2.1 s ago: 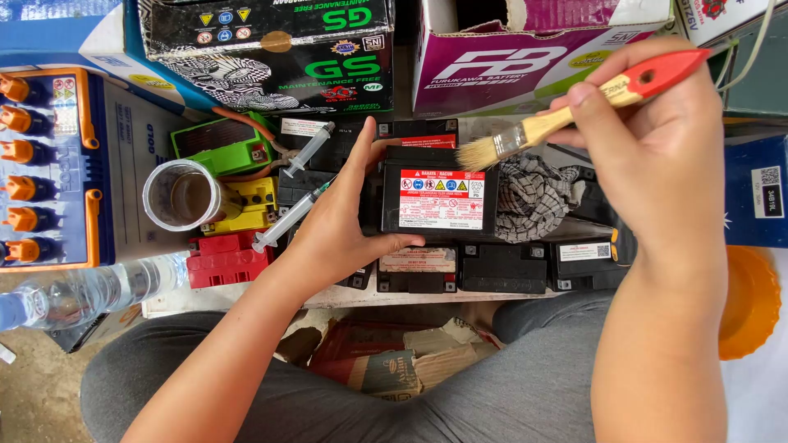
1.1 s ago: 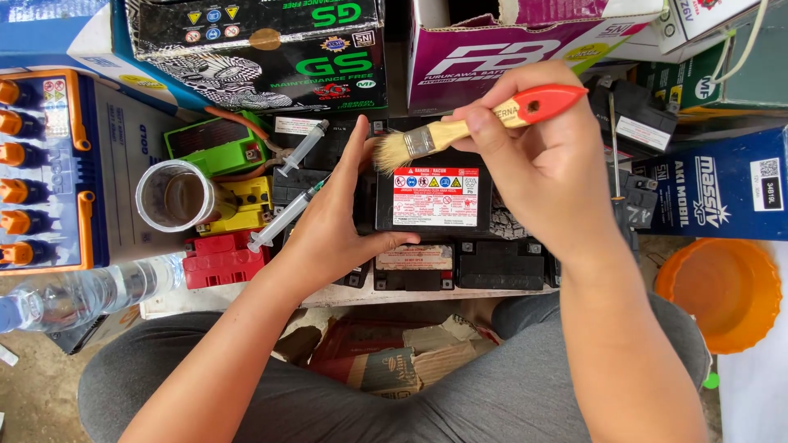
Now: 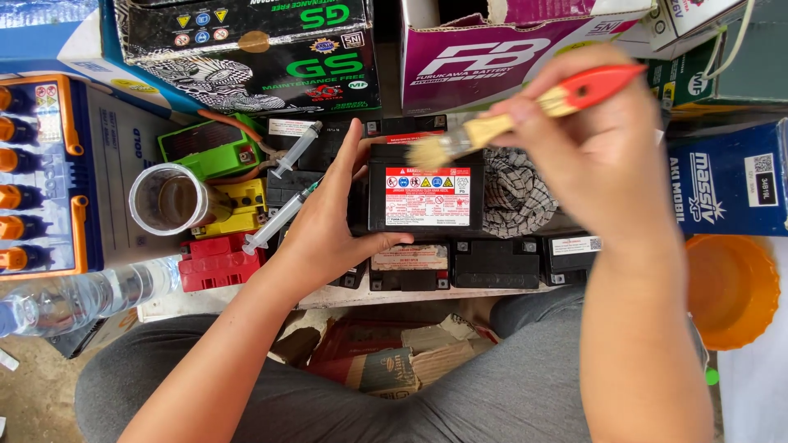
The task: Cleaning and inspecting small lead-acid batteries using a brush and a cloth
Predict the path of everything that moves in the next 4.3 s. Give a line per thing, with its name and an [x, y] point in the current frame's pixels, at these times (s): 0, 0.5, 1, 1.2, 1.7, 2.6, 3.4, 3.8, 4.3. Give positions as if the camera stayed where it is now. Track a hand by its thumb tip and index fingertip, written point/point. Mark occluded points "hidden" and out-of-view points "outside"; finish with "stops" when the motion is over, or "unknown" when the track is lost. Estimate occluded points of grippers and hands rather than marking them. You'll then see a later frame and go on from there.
red-tipped wooden paintbrush: [527, 113] [530, 127] [495, 149] [446, 179] [448, 177] [529, 126] [555, 123] [479, 134] [523, 118]
right hand: [512, 107]/[534, 87] [508, 121]/[529, 109] [488, 140]/[503, 127] [440, 174]/[448, 165] [444, 169]/[448, 156] [516, 122]/[533, 99] [542, 110]/[564, 99] [474, 127]/[487, 112] [512, 112]/[532, 90]

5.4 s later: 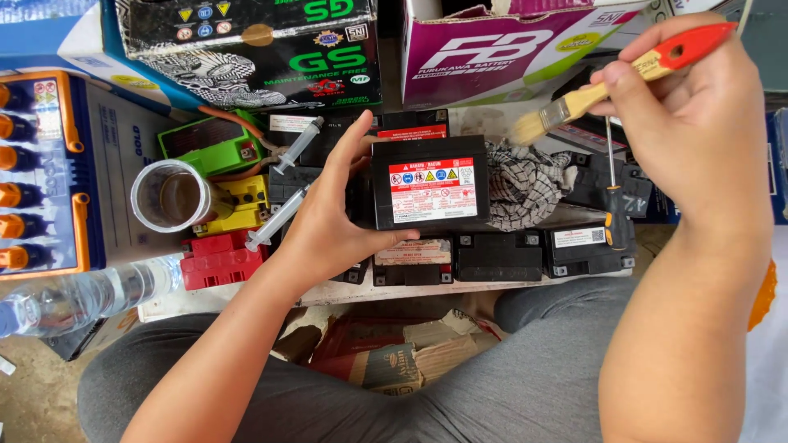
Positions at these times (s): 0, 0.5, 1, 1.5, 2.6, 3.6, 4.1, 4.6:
red-tipped wooden paintbrush: [622, 81] [562, 84] [554, 91] [559, 131] [533, 119] [501, 176] [515, 139] [562, 171]
small black battery with red and white warning label: [430, 183] [395, 178] [403, 173] [421, 201] stops
left hand: [412, 236]/[363, 116] [415, 233]/[354, 105] [432, 225]/[355, 88] [450, 256]/[397, 112] [445, 258]/[347, 101] [443, 259]/[336, 106] [443, 258]/[338, 103] [439, 253]/[342, 102]
right hand: [611, 66]/[634, 53] [581, 57]/[604, 38] [546, 73]/[577, 54] [543, 115]/[561, 101] [525, 104]/[549, 88] [492, 166]/[509, 152] [508, 129]/[531, 108] [557, 162]/[573, 148]

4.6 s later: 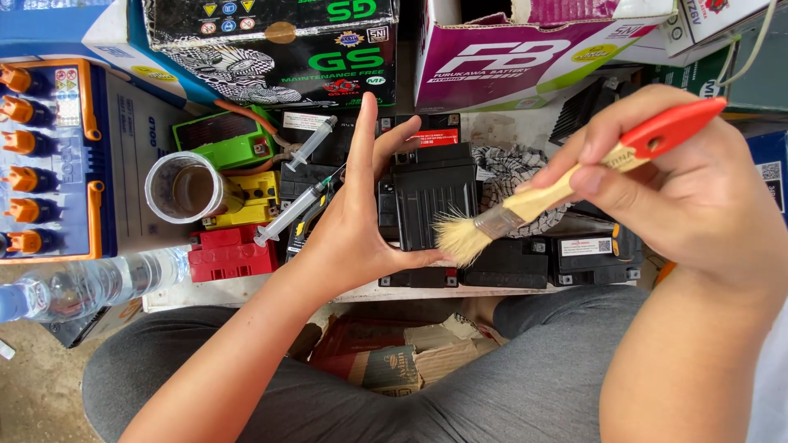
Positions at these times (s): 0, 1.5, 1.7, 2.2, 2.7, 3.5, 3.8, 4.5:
red-tipped wooden paintbrush: [579, 178] [595, 112] [551, 110] [483, 122] [484, 101] [550, 138] [546, 161] [473, 230]
small black battery with red and white warning label: [435, 197] [417, 185] [416, 183] [435, 182] [435, 180] [435, 174] stops
left hand: [450, 255]/[363, 102] [428, 217]/[364, 91] [425, 203]/[387, 97] [451, 221]/[407, 142] [450, 280]/[408, 121] [439, 239]/[415, 130] [427, 244]/[413, 126] [446, 249]/[416, 135]
right hand: [574, 170]/[591, 157] [634, 81]/[649, 69] [586, 85]/[600, 70] [487, 130]/[483, 124] [487, 100]/[487, 91] [545, 123]/[562, 110] [522, 157]/[529, 148] [463, 241]/[459, 235]

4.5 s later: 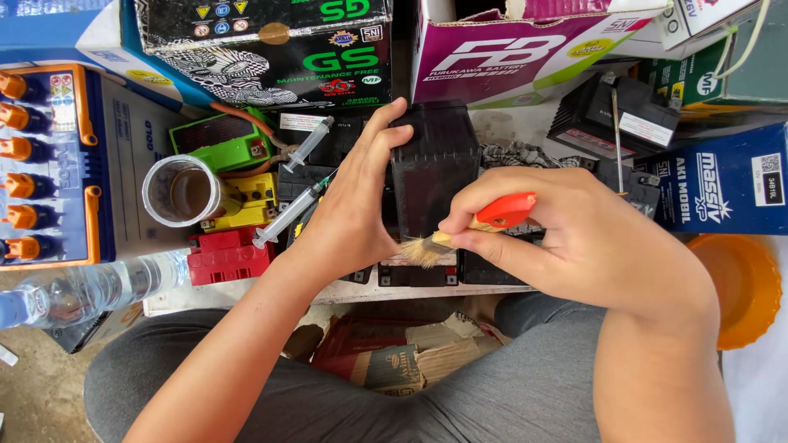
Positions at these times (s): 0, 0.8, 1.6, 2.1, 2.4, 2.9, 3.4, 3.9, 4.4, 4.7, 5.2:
red-tipped wooden paintbrush: [470, 228] [543, 199] [543, 193] [570, 177] [542, 198] [543, 175] [546, 169] [748, 23] [589, 26] [580, 24] [582, 30]
left hand: [444, 247]/[412, 133] [448, 254]/[411, 127] [447, 259]/[411, 131] [446, 255]/[411, 130] [449, 259]/[412, 129] [429, 244]/[412, 135] [440, 249]/[411, 130] [449, 257]/[415, 126] [443, 252]/[414, 134] [440, 247]/[413, 132] [426, 236]/[412, 135]
right hand: [460, 239]/[456, 232] [532, 206]/[518, 205] [533, 197]/[518, 194] [558, 178]/[553, 169] [536, 199]/[521, 198] [514, 179]/[517, 172] [527, 168]/[535, 161] [772, 11]/outside [562, 60]/[558, 46] [557, 102]/[549, 23] [447, 174]/[491, 84]

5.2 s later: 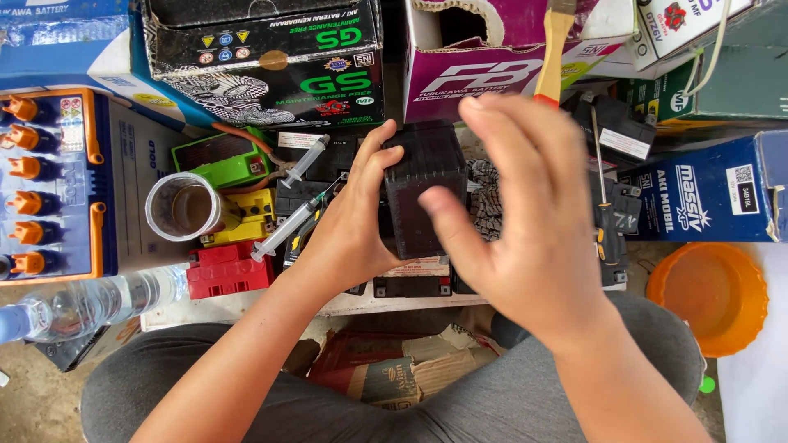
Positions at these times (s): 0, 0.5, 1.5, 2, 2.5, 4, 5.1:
small black battery with red and white warning label: [425, 188] [425, 189] [457, 180] [440, 185] [446, 175] [399, 182] [362, 164]
black and white checked cloth: [485, 201] [485, 201] [485, 201] [485, 201] [485, 201] [485, 201] [414, 239]
left hand: [420, 248]/[404, 153] [412, 230]/[406, 158] [402, 211]/[380, 127] [406, 231]/[369, 118] [393, 202]/[369, 129] [431, 250]/[353, 130] [346, 205]/[339, 119]
right hand: [435, 188]/[472, 108] [395, 244]/[461, 132] [459, 207]/[527, 117] [455, 235]/[477, 151] [430, 206]/[495, 129] [492, 218]/[492, 192] [389, 228]/[398, 176]

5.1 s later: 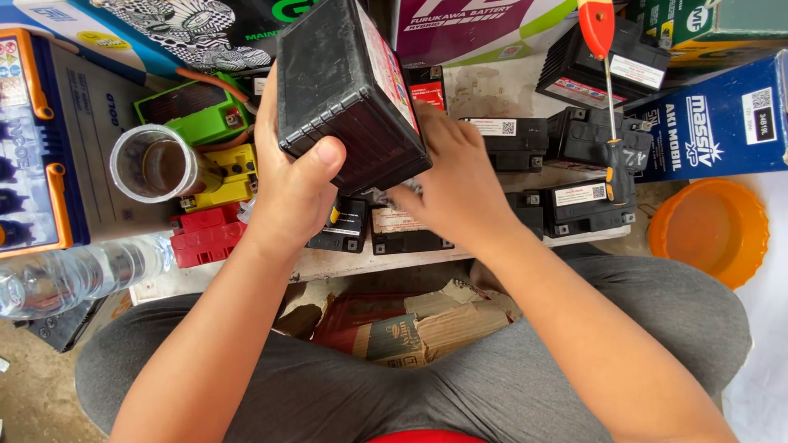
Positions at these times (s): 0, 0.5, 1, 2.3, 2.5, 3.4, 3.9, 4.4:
small black battery with red and white warning label: [348, 98] [358, 106] [365, 100] [346, 90] [355, 95] [349, 74] [349, 84] [368, 97]
black and white checked cloth: [412, 185] [462, 117] [463, 130] [421, 204] [437, 155] [474, 152] [433, 148] [455, 149]
left hand: [333, 145]/[318, 48] [335, 149]/[340, 62] [302, 118]/[377, 68] [294, 113]/[352, 60] [282, 107]/[356, 58] [243, 67]/[358, 31] [264, 81]/[378, 48] [378, 134]/[328, 36]
right hand: [384, 180]/[390, 121] [462, 120]/[473, 78] [458, 111]/[448, 77] [425, 180]/[408, 151] [442, 131]/[430, 111] [522, 133]/[521, 125] [409, 168]/[463, 85] [450, 166]/[460, 106]

